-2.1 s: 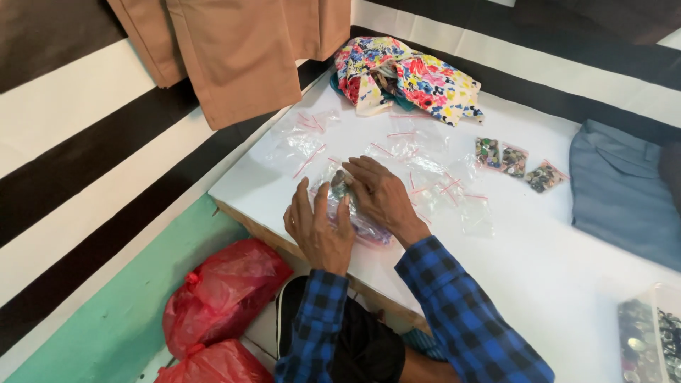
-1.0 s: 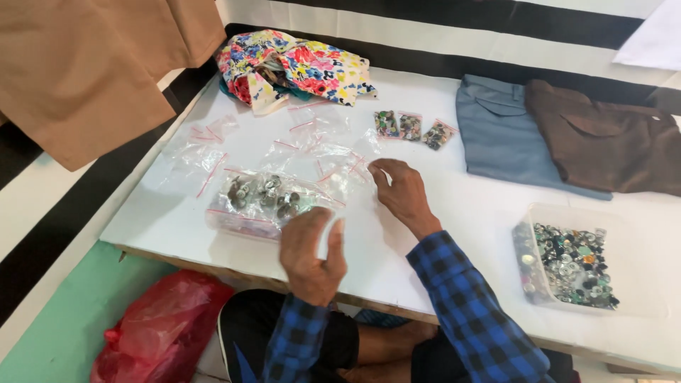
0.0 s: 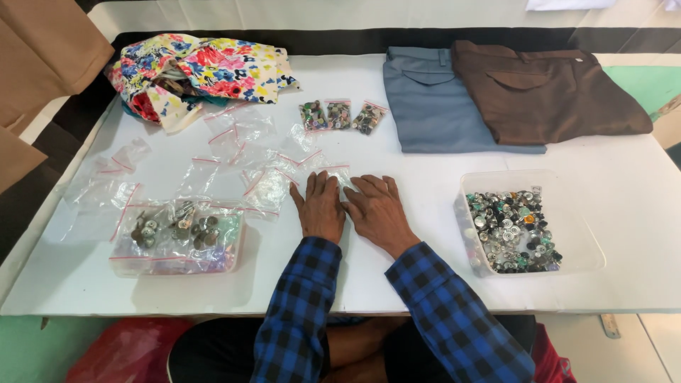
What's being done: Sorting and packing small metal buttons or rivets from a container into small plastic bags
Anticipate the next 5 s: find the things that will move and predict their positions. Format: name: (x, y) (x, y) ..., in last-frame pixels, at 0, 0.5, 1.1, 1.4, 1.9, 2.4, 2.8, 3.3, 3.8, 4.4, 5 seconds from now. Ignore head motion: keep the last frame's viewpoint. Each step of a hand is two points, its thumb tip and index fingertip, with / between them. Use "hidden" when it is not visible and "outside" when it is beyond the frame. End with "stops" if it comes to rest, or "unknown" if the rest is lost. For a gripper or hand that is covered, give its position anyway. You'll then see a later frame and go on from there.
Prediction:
small empty clear zip bag: (335, 179) (339, 182) (327, 186) (327, 190) (327, 197) stops
left hand: (337, 195)/(335, 180) (343, 198)/(346, 185) (339, 210)/(335, 192) (349, 196)/(352, 180) (494, 250)/(518, 226) (501, 236)/(495, 230) (509, 245)/(501, 230) (511, 230)/(504, 222) (530, 231)/(531, 217) (517, 224)/(531, 216) (533, 222)/(542, 206)
right hand: (347, 202)/(345, 192) (355, 198)/(351, 189) (358, 198)/(352, 194) (376, 209)/(362, 201) (534, 232)/(522, 228) (535, 239)/(530, 239) (534, 247)/(531, 239) (553, 223)/(536, 209) (554, 226)/(545, 215) (566, 239)/(568, 249) (557, 219)/(547, 216)

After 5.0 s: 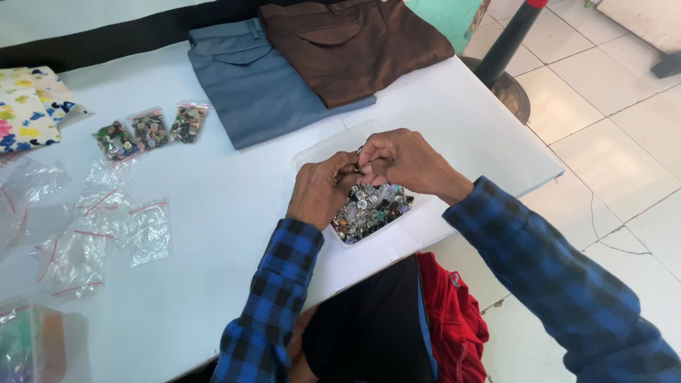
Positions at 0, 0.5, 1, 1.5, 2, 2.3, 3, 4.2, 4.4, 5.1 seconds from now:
dark round metal button: hidden hidden hidden hidden (329, 181) (210, 251) (209, 267) stops
dark round metal button: hidden hidden hidden hidden (339, 179) (246, 256) (226, 259) stops
left hand: (358, 178)/(360, 160) (343, 177)/(352, 175) (341, 193)/(344, 193) (342, 189)/(342, 184) (326, 188)/(325, 185) (205, 256)/(200, 252) (201, 277)/(203, 264) (200, 277)/(203, 258) (209, 276)/(196, 252) (326, 194)/(333, 183)
right hand: (368, 172)/(359, 171) (383, 197)/(375, 201) (372, 181)/(360, 178) (378, 174)/(367, 173) (339, 188)/(330, 179) (233, 271)/(228, 264) (217, 270)/(207, 257) (214, 266)/(201, 255) (214, 265)/(208, 234) (358, 193)/(348, 189)

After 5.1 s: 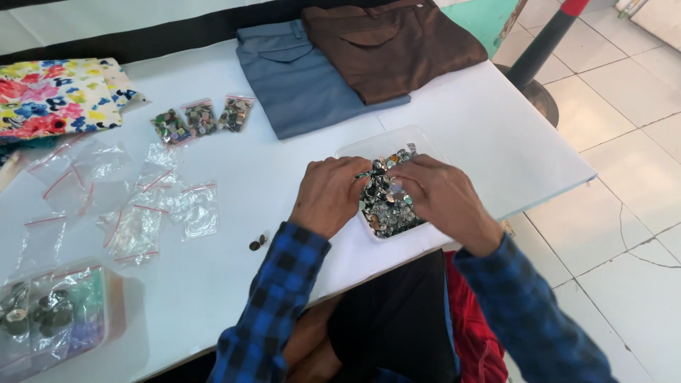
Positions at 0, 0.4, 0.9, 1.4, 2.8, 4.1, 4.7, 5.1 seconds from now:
dark round metal button: hidden hidden hidden hidden (380, 174) (251, 250) (254, 248) (257, 247)
dark round metal button: hidden hidden hidden hidden (387, 172) (270, 239) (265, 240) (265, 241)
left hand: (364, 180)/(370, 171) (361, 176)/(370, 173) (363, 184)/(374, 174) (376, 185)/(377, 170) (380, 176)/(382, 172) (248, 268)/(235, 253) (250, 265)/(243, 248) (252, 264)/(240, 245)
right hand: (398, 177)/(389, 174) (407, 178)/(395, 180) (409, 177)/(405, 177) (395, 170)/(388, 176) (399, 174)/(386, 171) (266, 258)/(259, 237) (264, 256)/(256, 241) (267, 255)/(258, 235)

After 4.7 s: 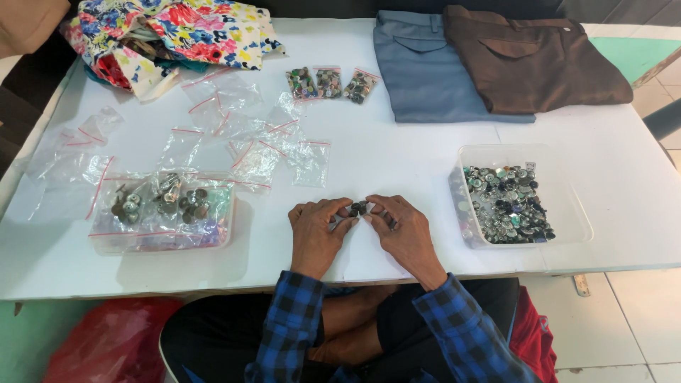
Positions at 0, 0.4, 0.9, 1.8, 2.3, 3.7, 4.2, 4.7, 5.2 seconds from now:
left hand: (354, 220)/(352, 203) (354, 220)/(349, 200) (367, 224)/(343, 187) (482, 202)/(488, 199) (480, 200)/(474, 205) (495, 185)/(498, 182) (485, 185)/(510, 173) (487, 185)/(506, 174) (500, 201)/(506, 186)
right hand: (371, 216)/(367, 200) (373, 216)/(371, 195) (383, 206)/(389, 184) (518, 198)/(510, 196) (520, 195)/(520, 197) (513, 225)/(502, 215) (523, 191)/(519, 201) (515, 216)/(507, 210) (523, 198)/(515, 194)

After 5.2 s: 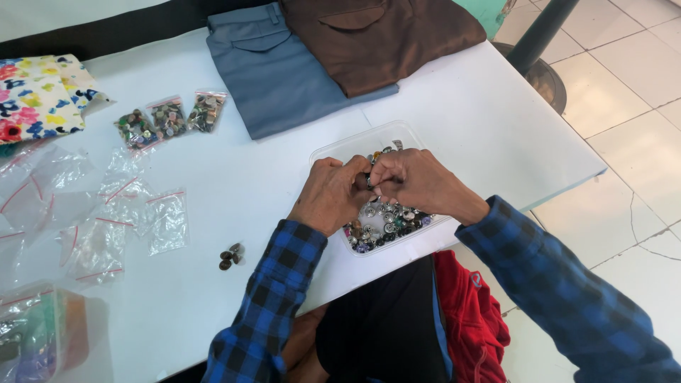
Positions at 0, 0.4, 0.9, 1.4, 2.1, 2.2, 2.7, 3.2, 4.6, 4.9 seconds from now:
few bronze metal buttons: hidden hidden hidden hidden (309, 240) (272, 268) (223, 271) (224, 271) (230, 263) (231, 263)
left hand: (369, 195)/(368, 179) (365, 182)/(369, 184) (359, 173)/(356, 174) (363, 174)/(358, 176) (298, 258)/(295, 257) (260, 286)/(252, 285) (209, 292)/(207, 283) (209, 295)/(201, 282) (215, 286)/(207, 265) (215, 284)/(208, 263)
right hand: (381, 190)/(372, 188) (378, 211)/(368, 209) (363, 229)/(358, 229) (381, 194)/(371, 192) (303, 254)/(291, 249) (263, 284)/(253, 279) (225, 283)/(212, 282) (228, 285)/(218, 256) (234, 279)/(212, 259) (233, 277)/(213, 257)

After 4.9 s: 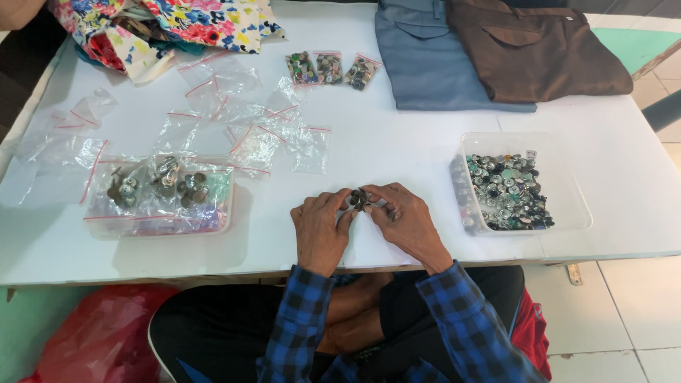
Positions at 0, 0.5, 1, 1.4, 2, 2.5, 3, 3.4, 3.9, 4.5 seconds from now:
left hand: (350, 211)/(349, 193) (353, 215)/(350, 194) (460, 206)/(468, 186) (488, 177)/(490, 171) (480, 175)/(492, 168) (482, 171)/(494, 169) (497, 185)/(504, 178) (502, 176)/(512, 178) (498, 179)/(501, 178) (475, 173)/(490, 172)
right hand: (374, 210)/(364, 188) (376, 211)/(372, 184) (520, 188)/(505, 181) (490, 185)/(482, 185) (505, 187)/(500, 190) (507, 194)/(503, 194) (518, 190)/(507, 185) (528, 175)/(521, 183) (522, 177)/(511, 175) (528, 162)/(512, 153)

